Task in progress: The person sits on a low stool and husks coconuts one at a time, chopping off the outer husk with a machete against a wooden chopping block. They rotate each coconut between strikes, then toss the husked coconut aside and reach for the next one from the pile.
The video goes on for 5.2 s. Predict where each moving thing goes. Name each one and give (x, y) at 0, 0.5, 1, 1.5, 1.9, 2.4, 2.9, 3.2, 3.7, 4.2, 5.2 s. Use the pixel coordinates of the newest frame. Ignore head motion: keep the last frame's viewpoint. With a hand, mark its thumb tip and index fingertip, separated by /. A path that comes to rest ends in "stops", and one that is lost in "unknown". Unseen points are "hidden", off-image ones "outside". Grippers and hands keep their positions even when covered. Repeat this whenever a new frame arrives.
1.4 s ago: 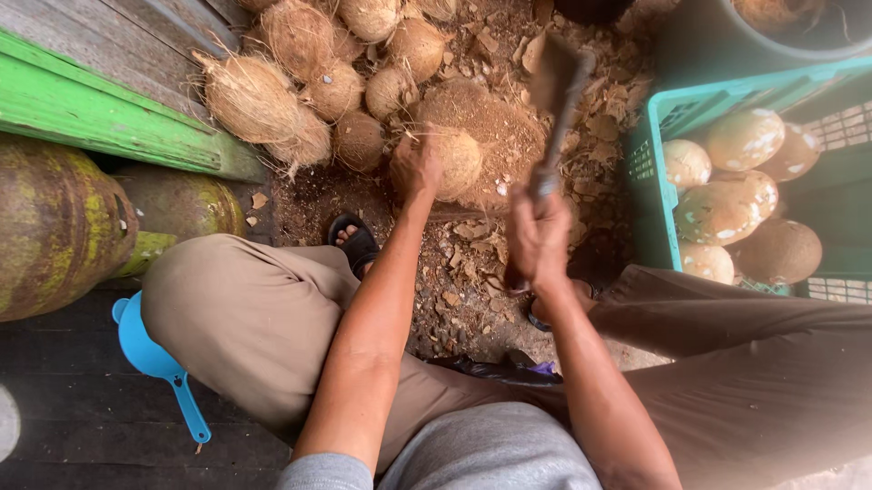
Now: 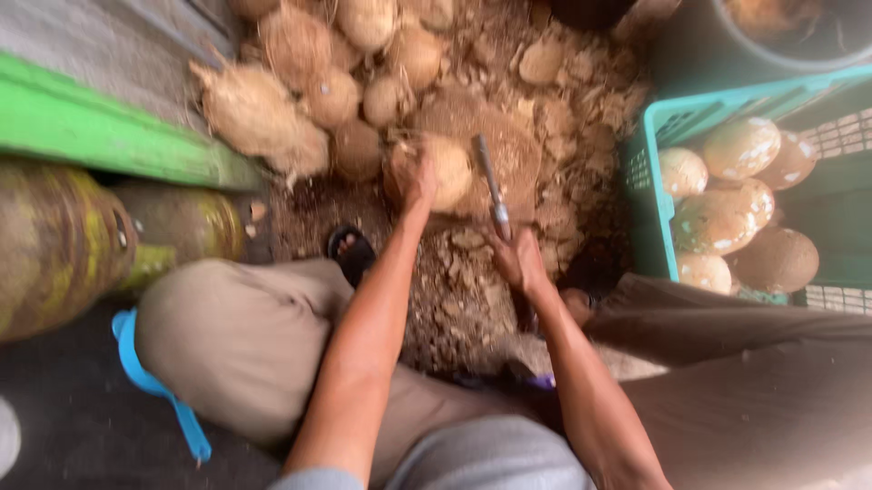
wooden-handled machete: (497, 207) (519, 184) (500, 202) (523, 191) (558, 182) (498, 195) (499, 182) (500, 202) (538, 175) (524, 179) (554, 181)
left hand: (424, 111)/(421, 123) (434, 119)/(402, 125) (425, 126)/(416, 130) (423, 124)/(416, 141) (431, 128)/(418, 136) (428, 123)/(424, 145) (427, 122)/(421, 146) (431, 123)/(426, 137) (425, 130)/(418, 144) (421, 142)/(419, 150) (423, 124)/(418, 135)
right hand: (485, 226)/(485, 234) (492, 212)/(495, 231) (482, 223)/(492, 227) (496, 212)/(501, 232) (509, 205)/(513, 228) (480, 216)/(490, 236) (482, 209)/(493, 229) (488, 223)/(493, 243) (508, 207)/(504, 215) (500, 210)/(510, 235) (495, 209)/(501, 228)

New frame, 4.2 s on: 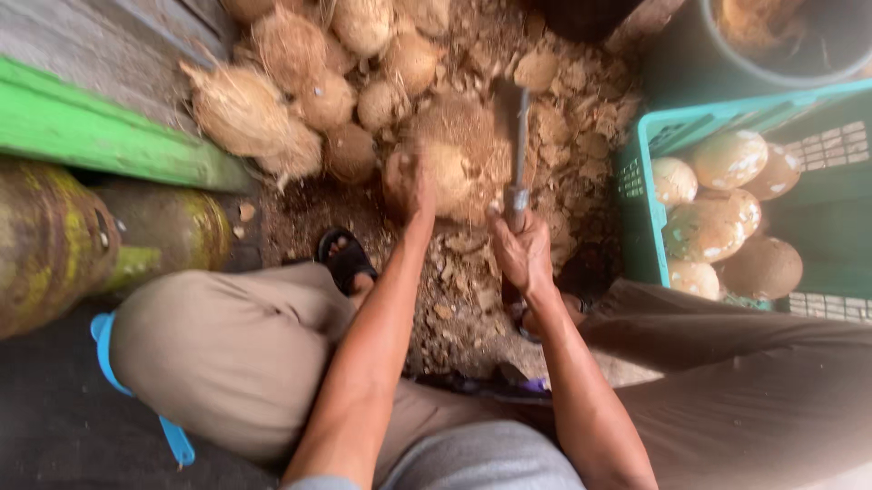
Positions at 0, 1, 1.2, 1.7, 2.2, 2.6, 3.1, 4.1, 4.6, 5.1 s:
wooden-handled machete: (518, 188) (547, 190) (495, 196) (503, 180) (495, 205) (526, 191) (564, 163) (487, 205) (512, 187) (478, 206)
left hand: (415, 150)/(413, 157) (418, 132)/(413, 142) (418, 131)/(409, 140) (418, 132)/(414, 141) (428, 139)/(423, 155) (430, 141)/(427, 153) (418, 128)/(424, 152) (417, 132)/(420, 148) (418, 130)/(421, 151) (408, 129)/(409, 147)
right hand: (493, 218)/(503, 243) (488, 218)/(494, 236) (472, 225)/(486, 246) (482, 215)/(491, 236) (477, 229)/(486, 247) (504, 220)/(511, 223) (514, 211)/(522, 239) (476, 223)/(486, 246) (490, 216)/(499, 234) (469, 230)/(475, 253)

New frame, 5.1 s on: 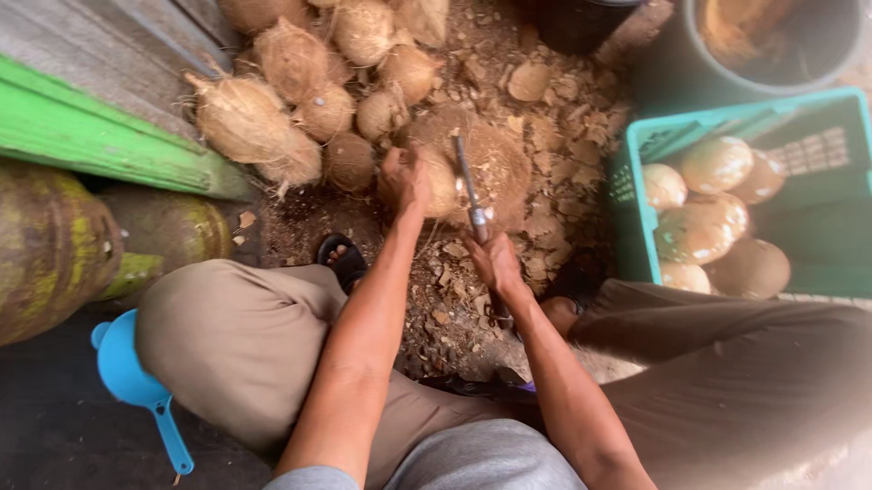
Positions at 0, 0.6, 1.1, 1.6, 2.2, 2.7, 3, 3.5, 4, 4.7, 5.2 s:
wooden-handled machete: (477, 211) (500, 219) (486, 208) (503, 196) (505, 207) (514, 190) (492, 207) (515, 198) (498, 210) (495, 206) (495, 192)
left hand: (409, 136)/(409, 153) (426, 142)/(431, 155) (427, 126)/(431, 134) (425, 131)/(431, 144) (426, 135)/(430, 145) (427, 136)/(434, 157) (429, 133)/(430, 142) (426, 137)/(432, 155) (431, 144)/(425, 150) (422, 130)/(432, 149) (424, 131)/(434, 150)
right hand: (469, 235)/(475, 258) (485, 240)/(501, 265) (476, 234)/(480, 248) (483, 222)/(497, 243) (482, 216)/(489, 237) (496, 217)/(504, 229) (484, 228)/(487, 244) (489, 221)/(496, 245) (483, 236)/(489, 234) (484, 224)/(484, 242) (481, 221)/(487, 241)

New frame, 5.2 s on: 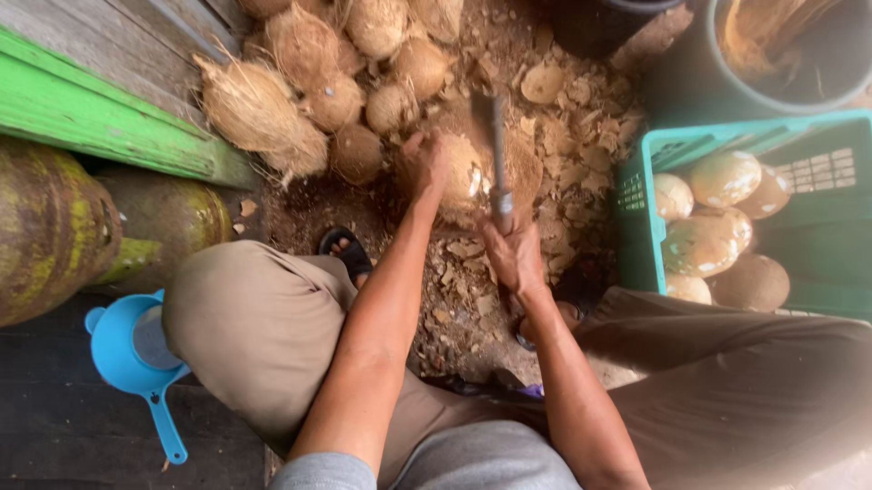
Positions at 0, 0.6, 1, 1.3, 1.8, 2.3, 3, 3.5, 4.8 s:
round brown coconut: (447, 170) (449, 175) (448, 175) (445, 182) (443, 183) (442, 184) (433, 184) (433, 175) (439, 174)
wooden-handled machete: (500, 193) (489, 207) (493, 205) (501, 217) (525, 197) (491, 220) (486, 227) (542, 185) (511, 189)
left hand: (430, 128)/(438, 147) (438, 132)/(429, 139) (445, 144)/(447, 156) (439, 151)/(441, 153) (431, 152)/(434, 160) (428, 147)/(431, 155) (415, 141)/(421, 158) (437, 138)/(422, 142) (427, 134)/(430, 159)
right hand: (484, 222)/(489, 242) (489, 221)/(489, 238) (484, 222)/(486, 238) (487, 237)/(483, 239) (494, 221)/(499, 237) (484, 233)/(482, 247) (473, 246)/(477, 263) (517, 217)/(527, 243) (484, 218)/(487, 237)

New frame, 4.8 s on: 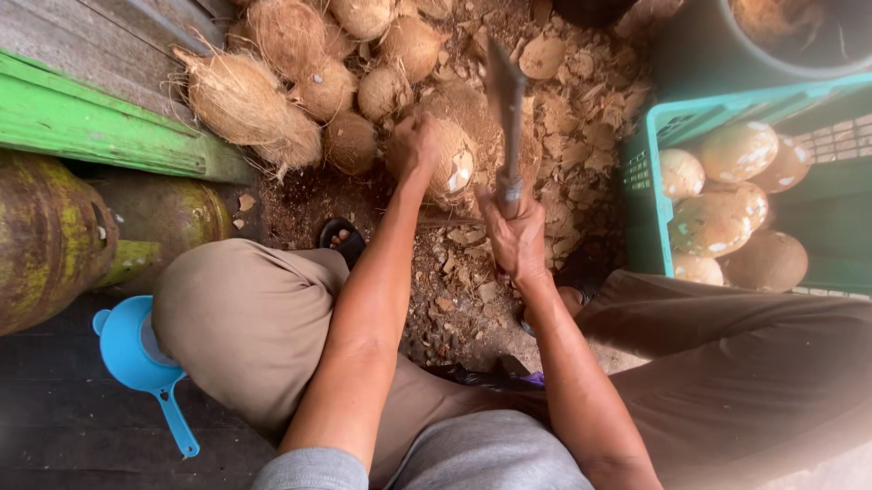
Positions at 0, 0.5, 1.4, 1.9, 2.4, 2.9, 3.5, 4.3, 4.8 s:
wooden-handled machete: (511, 170) (501, 189) (529, 184) (515, 188) (519, 181) (516, 189) (516, 186) (496, 205) (491, 204)
left hand: (423, 116)/(427, 141) (426, 111)/(417, 124) (433, 129)/(433, 150) (440, 125)/(430, 125) (447, 121)/(446, 134) (442, 127)/(445, 131) (436, 138)/(430, 142) (424, 128)/(412, 141) (432, 134)/(416, 135)
right hand: (483, 202)/(487, 221) (482, 202)/(488, 227) (490, 206)/(498, 220) (494, 208)/(505, 219) (498, 209)/(503, 228) (499, 213)/(508, 236) (490, 212)/(499, 233) (482, 229)/(494, 250) (476, 223)/(484, 241)

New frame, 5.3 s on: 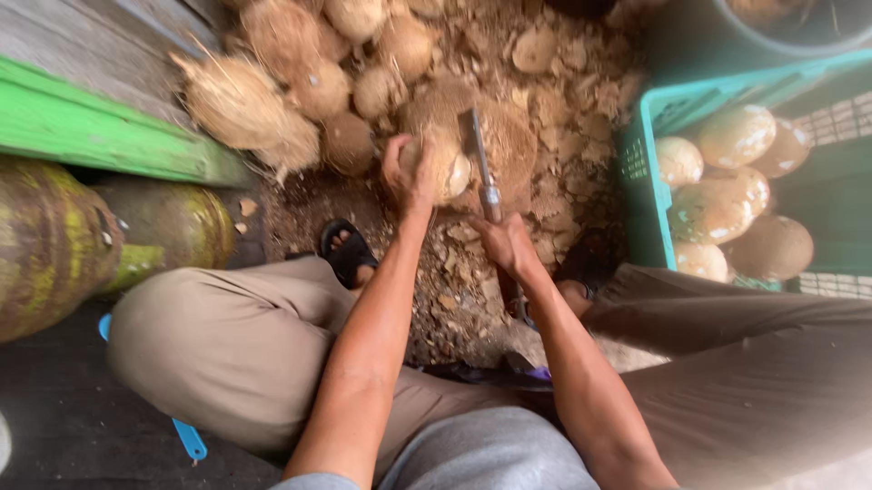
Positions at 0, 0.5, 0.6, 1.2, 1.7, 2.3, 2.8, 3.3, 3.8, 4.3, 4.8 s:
round brown coconut: (432, 166) (430, 163) (431, 160) (435, 160) (429, 161) (420, 163) (417, 165) (416, 165) (412, 166) (413, 162) (403, 151)
wooden-handled machete: (489, 193) (502, 173) (515, 165) (487, 196) (501, 206) (508, 176) (479, 203) (473, 207) (468, 212) (472, 206) (462, 207)
left hand: (428, 136)/(414, 136) (425, 135)/(417, 128) (423, 133)/(416, 134) (425, 134)/(412, 146) (415, 131)/(412, 137) (416, 133)/(412, 135) (412, 135)/(404, 131) (413, 138)/(406, 133) (409, 133)/(400, 132) (409, 126)/(400, 126) (419, 144)/(365, 132)
right hand: (467, 216)/(469, 234) (484, 202)/(488, 218) (492, 197)/(502, 220) (479, 217)/(487, 234) (489, 229)/(506, 239) (481, 206)/(493, 226) (463, 219)/(470, 236) (460, 222)/(464, 236) (453, 235)/(455, 246) (455, 231)/(460, 246) (444, 226)/(453, 245)

